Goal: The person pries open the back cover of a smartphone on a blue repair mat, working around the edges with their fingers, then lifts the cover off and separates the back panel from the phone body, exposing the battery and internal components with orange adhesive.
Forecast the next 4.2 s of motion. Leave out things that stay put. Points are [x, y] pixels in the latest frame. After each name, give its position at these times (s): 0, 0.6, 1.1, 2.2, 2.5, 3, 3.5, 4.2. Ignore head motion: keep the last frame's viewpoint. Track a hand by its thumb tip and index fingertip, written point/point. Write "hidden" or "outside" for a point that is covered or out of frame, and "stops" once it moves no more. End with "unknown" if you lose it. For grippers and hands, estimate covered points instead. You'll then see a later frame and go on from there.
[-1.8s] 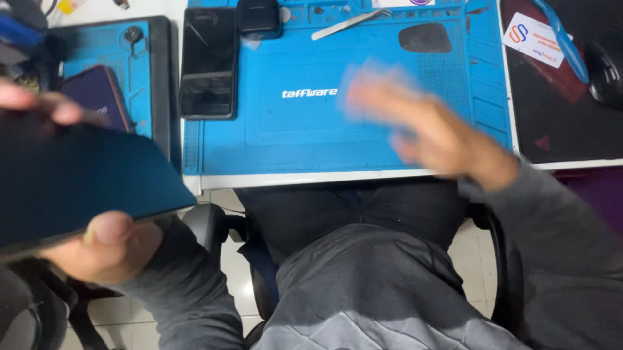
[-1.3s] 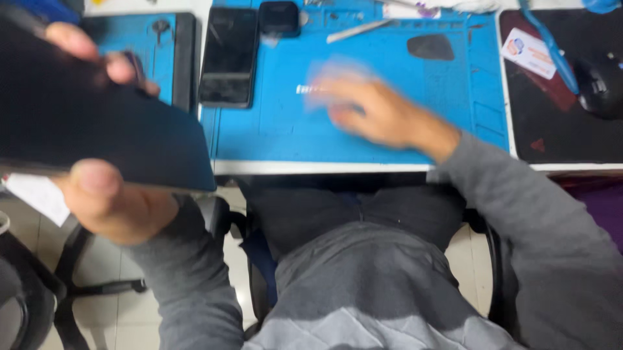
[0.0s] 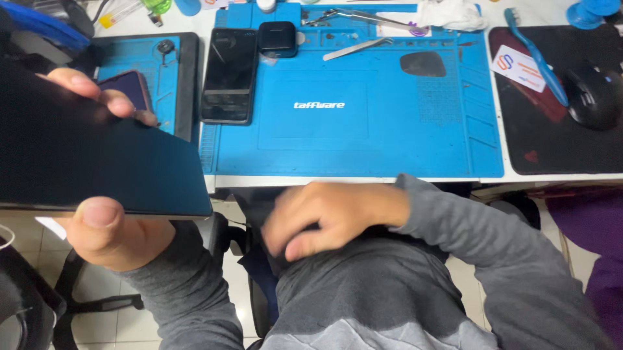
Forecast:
gold smartphone body: [92, 160] [125, 115] [193, 95] [252, 69] [246, 69] [238, 67] [184, 59] [182, 74]
phone screen panel with silver backing: [97, 148] [130, 102] [207, 83] [265, 60] [258, 61] [249, 61] [195, 49] [202, 66]
left hand: [116, 198]/[55, 83] [169, 160]/[132, 74] [234, 126]/[211, 60] [284, 88]/[262, 38] [275, 85]/[257, 37] [263, 85]/[247, 41] [226, 88]/[203, 37] [221, 107]/[202, 46]
right hand: [289, 246]/[268, 220] [355, 260]/[338, 246] [430, 175]/[418, 150] [404, 191]/[392, 131] [374, 227]/[356, 207] [403, 218]/[388, 207] [400, 248]/[379, 226] [361, 198]/[370, 170]

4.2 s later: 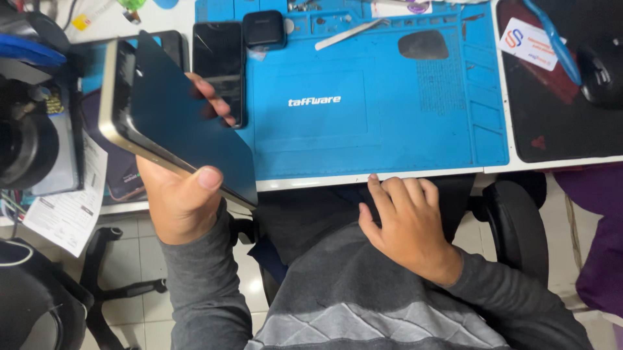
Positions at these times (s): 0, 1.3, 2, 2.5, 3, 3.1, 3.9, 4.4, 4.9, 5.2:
gold smartphone body: [170, 131] [379, 106] [391, 103] [354, 104] [336, 109] [335, 110] [345, 115] [358, 105] stops
phone screen panel with silver backing: [190, 119] [405, 92] [452, 67] [477, 46] [476, 78] [475, 81] [460, 101] [470, 95] stops
left hand: [214, 168]/[188, 88] [423, 139]/[399, 64] [425, 140]/[417, 50] [381, 130]/[337, 45] [337, 132]/[302, 45] [334, 132]/[300, 50] [339, 132]/[313, 67] [366, 127]/[348, 63] [400, 129]/[402, 90] [377, 110]/[377, 93]
right hand: [363, 208]/[372, 180] [447, 190]/[454, 166] [445, 124]/[458, 12] [486, 104]/outside [505, 116]/[545, 17] [509, 120]/[544, 24] [502, 124]/[498, 58] [514, 118]/[509, 53] [512, 119]/[507, 63] [514, 119]/[509, 64]

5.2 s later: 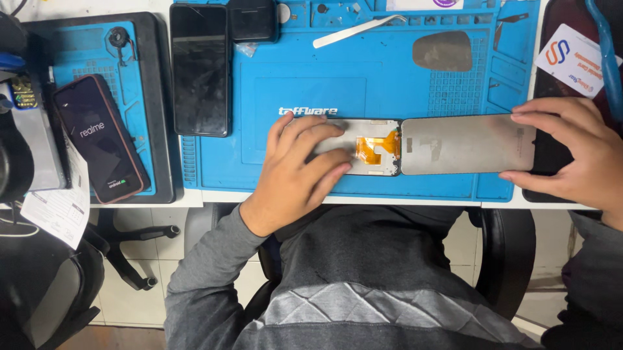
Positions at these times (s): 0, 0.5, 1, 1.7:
left hand: [351, 174]/[353, 157] [373, 185]/[381, 151] [374, 187]/[379, 157] [345, 187]/[340, 146]
right hand: [508, 176]/[516, 118] [504, 185]/[508, 128] [503, 185]/[507, 129] [491, 189]/[504, 123]

